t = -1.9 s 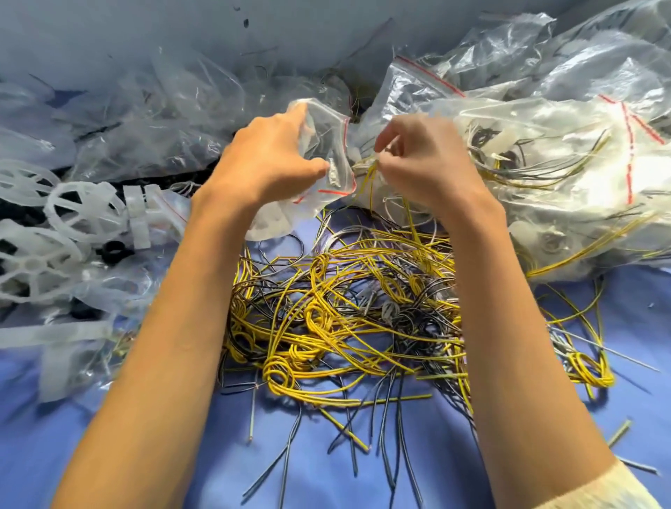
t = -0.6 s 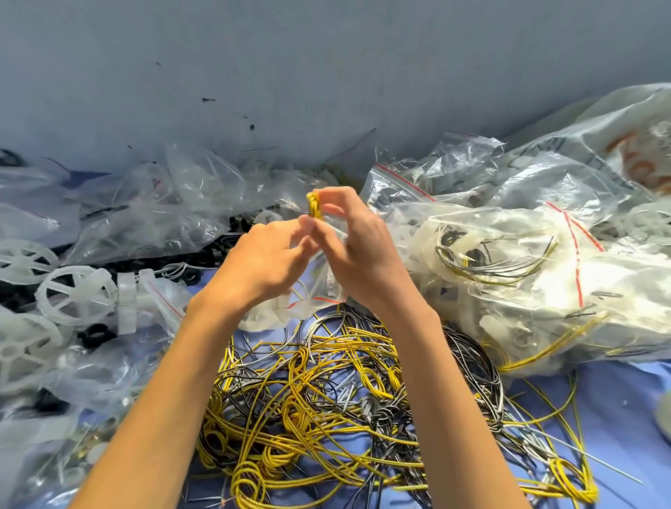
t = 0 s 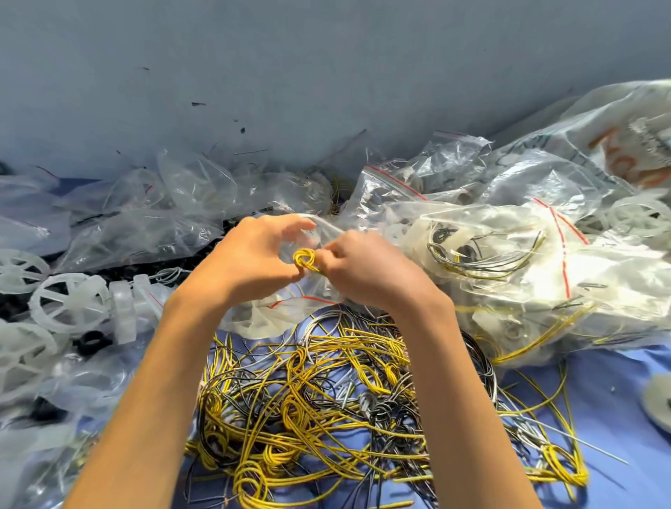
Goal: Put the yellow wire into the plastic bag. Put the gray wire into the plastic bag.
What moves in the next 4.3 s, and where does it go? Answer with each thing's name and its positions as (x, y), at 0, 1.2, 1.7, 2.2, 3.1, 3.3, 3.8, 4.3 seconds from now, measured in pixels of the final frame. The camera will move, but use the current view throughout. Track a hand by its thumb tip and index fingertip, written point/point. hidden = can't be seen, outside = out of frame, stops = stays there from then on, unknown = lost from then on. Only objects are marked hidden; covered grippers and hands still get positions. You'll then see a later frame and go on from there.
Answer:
clear zip bag with red seal: (283, 299) (279, 306) (287, 288) (280, 288) (285, 288) (281, 288) (278, 279) (276, 274)
knotted yellow wire: (305, 259) hidden (270, 319) (270, 311) (271, 298) (307, 295) (283, 295) (282, 290)
left hand: (302, 264)/(321, 224) (297, 248)/(336, 231) (287, 247)/(327, 231) (286, 242)/(329, 226) (296, 244)/(338, 226) (287, 235)/(321, 220) (250, 245)/(263, 220) (237, 244)/(251, 223)
right hand: (318, 249)/(340, 271) (309, 288)/(310, 306) (300, 295)/(295, 311) (283, 298)/(276, 304) (283, 318)/(285, 300) (303, 314)/(287, 280) (330, 218)/(332, 245) (319, 328)/(313, 312)

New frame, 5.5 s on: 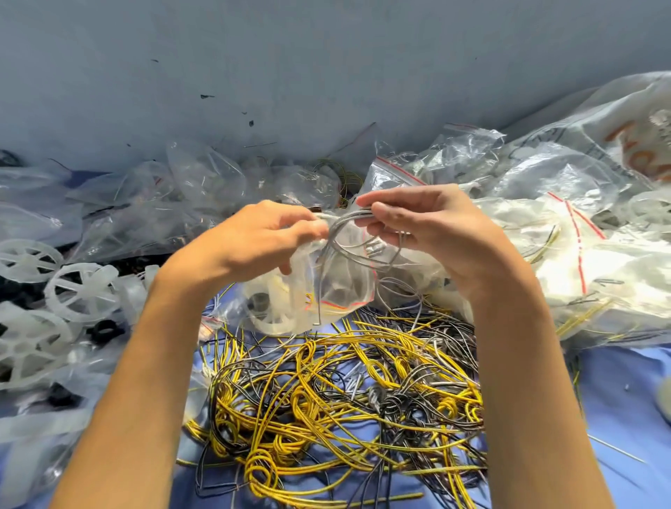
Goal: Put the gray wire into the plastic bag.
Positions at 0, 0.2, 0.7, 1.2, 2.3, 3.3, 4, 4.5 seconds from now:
clear zip bag with red seal: (309, 281) (316, 285) (312, 283) (311, 287) (306, 287) (306, 282) (308, 280) (296, 291)
looped gray wire: (348, 229) (343, 236) (338, 238) (334, 243) (338, 245) (332, 233) (348, 241) (328, 291)
left hand: (333, 227)/(332, 245) (352, 245)/(323, 258) (325, 239)/(311, 257) (330, 244)/(310, 258) (328, 251)/(309, 257) (316, 235)/(300, 256) (320, 225)/(315, 252) (308, 251)/(337, 243)
right hand: (371, 212)/(355, 204) (354, 221)/(344, 214) (361, 227)/(349, 217) (363, 246)/(343, 236) (367, 227)/(361, 220) (347, 232)/(360, 244) (359, 215)/(370, 218) (323, 269)/(327, 286)

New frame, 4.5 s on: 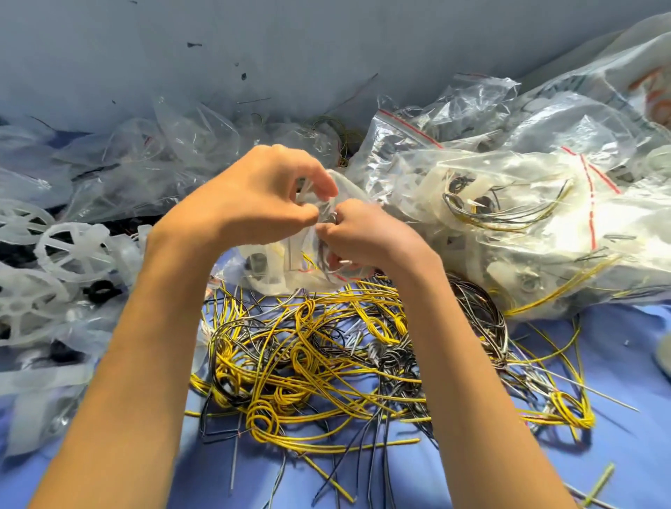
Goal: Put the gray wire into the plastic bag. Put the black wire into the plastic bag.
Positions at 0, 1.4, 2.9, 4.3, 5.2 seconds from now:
clear zip bag with red seal: (294, 250) (301, 253) (275, 199) (306, 234) (299, 244)
knotted yellow wire: (308, 260) (315, 257) (277, 235) (282, 244) (293, 250)
knotted black wire: hidden (232, 348) (232, 348) (328, 196) (320, 148)
left hand: (306, 207)/(337, 199) (315, 207)/(344, 198) (241, 179)/(244, 124) (320, 174)/(327, 203) (268, 238)/(318, 191)
right hand: (322, 229)/(326, 247) (319, 261)/(298, 248) (258, 313)/(236, 299) (380, 155)/(377, 162) (314, 172)/(359, 144)

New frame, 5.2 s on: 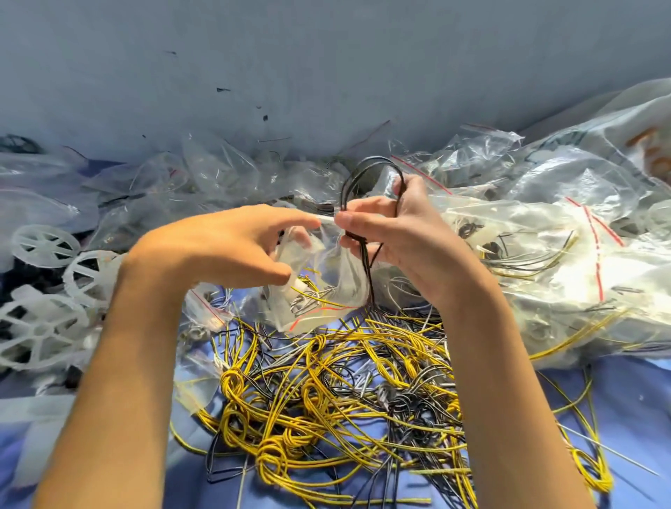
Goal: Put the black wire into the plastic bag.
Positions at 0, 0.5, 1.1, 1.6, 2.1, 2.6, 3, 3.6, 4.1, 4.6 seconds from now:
clear zip bag with red seal: (315, 281) (308, 304) (332, 295) (333, 295) (323, 296) (333, 288) (347, 291) (347, 259) (325, 270) (298, 262)
knotted yellow wire: (309, 287) (312, 295) (314, 303) (309, 300) (311, 305) (318, 295) (339, 299) (329, 288) (321, 293) (313, 293)
knotted black wire: (356, 215) (358, 320) hidden hidden hidden hidden hidden hidden hidden (300, 292)
small zip pouch of metal parts: (204, 312) (216, 313) (223, 313) (253, 284) (361, 208) (381, 207) (379, 206) (390, 204) (350, 238) hidden
left hand: (286, 274)/(335, 231) (355, 248)/(397, 217) (217, 325)/(234, 295) (238, 245)/(261, 229) (372, 143)/(371, 136) (366, 230)/(353, 222) (383, 230)/(338, 200) (315, 218)/(317, 201) (328, 201)/(341, 198) (276, 200)/(286, 162)
right hand: (335, 217)/(377, 192) (315, 284)/(297, 273) (363, 287)/(362, 291) (337, 242)/(340, 253) (325, 201)/(326, 196) (392, 167)/(340, 201) (402, 162)/(337, 201) (368, 192)/(362, 204) (329, 271)/(341, 262) (327, 266)/(334, 249)

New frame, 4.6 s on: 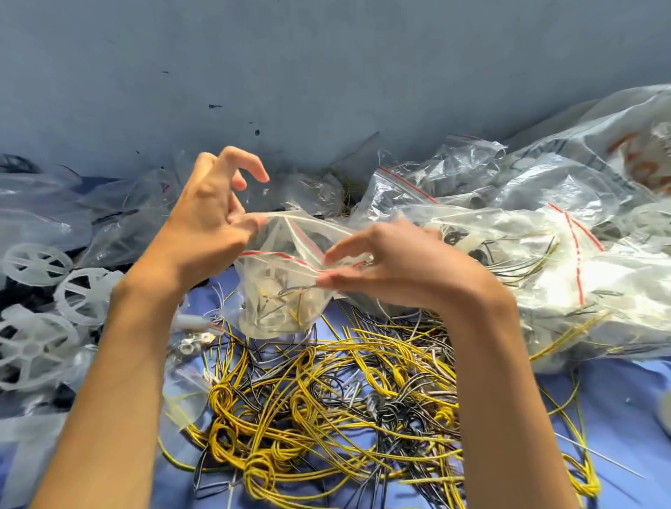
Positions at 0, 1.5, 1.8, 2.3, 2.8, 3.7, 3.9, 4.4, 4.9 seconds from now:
clear zip bag with red seal: (283, 275) (307, 259) (309, 265) (314, 271) (315, 270) (320, 275) stops
knotted yellow wire: (299, 304) (304, 299) (305, 298) (308, 304) stops
knotted black wire: (273, 306) (302, 280) (299, 279) (306, 287) stops
small zip pouch of metal parts: hidden (328, 296) (331, 297) (335, 301) (337, 301) (340, 305) stops
left hand: (262, 214)/(270, 178) (249, 213)/(241, 187) (235, 212)/(222, 182) (245, 225)/(238, 223) (245, 217)/(243, 221) (279, 225)/(278, 221) (284, 224)/(282, 225) (303, 232)/(302, 223) (311, 228)/(310, 219)
right hand: (311, 278)/(319, 261) (368, 214)/(378, 176) (379, 212)/(383, 209) (387, 216)/(390, 212) (378, 219)/(380, 209) (381, 222)/(375, 223) (370, 227)/(367, 217) (357, 227)/(355, 220) (351, 222)/(347, 216)

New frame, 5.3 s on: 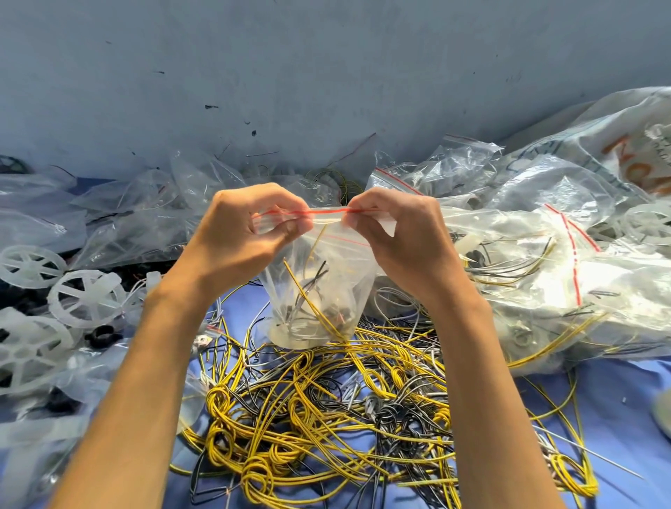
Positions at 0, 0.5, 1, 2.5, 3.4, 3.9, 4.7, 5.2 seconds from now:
clear zip bag with red seal: (320, 278) (334, 283) (332, 285) (334, 295) (325, 288) (325, 285) (364, 237) (351, 222)
knotted yellow wire: (309, 304) (329, 305) (325, 308) (328, 316) (324, 312) (323, 312) (350, 274) (348, 211)
knotted black wire: (307, 289) (324, 294) (321, 300) (324, 303) (315, 298) (314, 295) hidden hidden
small zip pouch of metal parts: (338, 306) (353, 309) (351, 315) (352, 321) (346, 320) (346, 317) (367, 280) hidden
left hand: (316, 222)/(315, 210) (334, 212)/(339, 217) (330, 211)/(331, 218) (329, 228)/(332, 224) (282, 230)/(294, 221) (274, 224)/(277, 220) (351, 278)/(346, 254) (349, 284)/(343, 214)
right hand: (349, 214)/(345, 211) (356, 215)/(347, 213) (354, 219)/(350, 221) (340, 220)/(331, 219) (372, 227)/(367, 216) (360, 250)/(370, 220) (393, 219)/(410, 219) (358, 227)/(344, 222)

